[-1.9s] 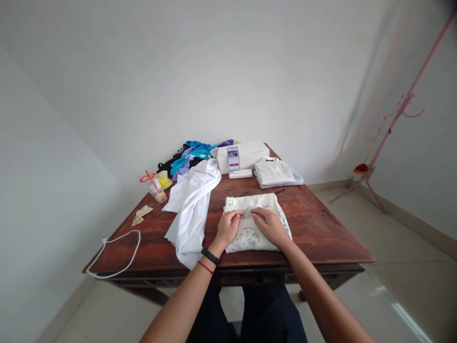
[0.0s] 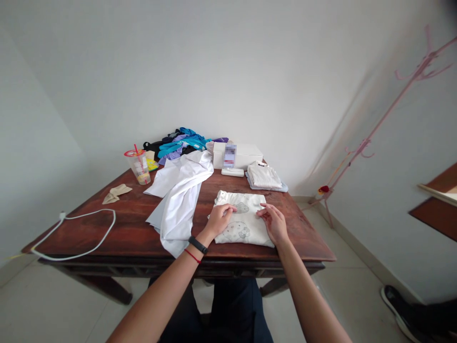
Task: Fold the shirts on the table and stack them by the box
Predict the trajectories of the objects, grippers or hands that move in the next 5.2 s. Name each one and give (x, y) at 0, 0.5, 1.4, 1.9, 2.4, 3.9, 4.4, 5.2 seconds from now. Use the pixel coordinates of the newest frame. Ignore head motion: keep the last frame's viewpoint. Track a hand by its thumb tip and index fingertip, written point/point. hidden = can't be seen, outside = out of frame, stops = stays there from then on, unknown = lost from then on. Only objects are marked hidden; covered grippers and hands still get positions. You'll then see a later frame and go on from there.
folded white shirt with gray cartoon print: (243, 218) (243, 218) (245, 229) (245, 245) (247, 247) (274, 148) (266, 171) (267, 172)
left hand: (232, 209)/(238, 212) (232, 208)/(238, 211) (237, 227)/(243, 227) (228, 205)/(229, 200) (241, 220)/(235, 209) (227, 195)/(228, 199) stops
right hand: (267, 206)/(262, 205) (267, 205)/(261, 205) (248, 260)/(241, 234) (267, 267)/(248, 245) unknown

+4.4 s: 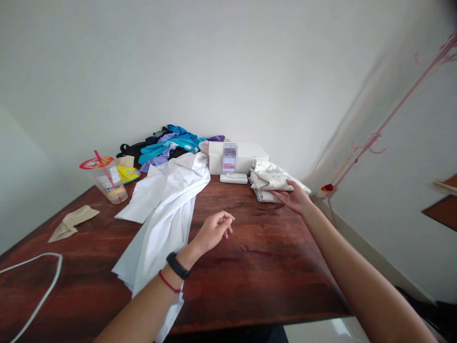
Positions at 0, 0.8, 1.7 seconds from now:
left hand: (233, 220)/(233, 223) (233, 221)/(233, 222) (233, 229)/(235, 232)
right hand: (286, 183)/(280, 182) (258, 194)/(250, 195) (259, 193)/(251, 199)

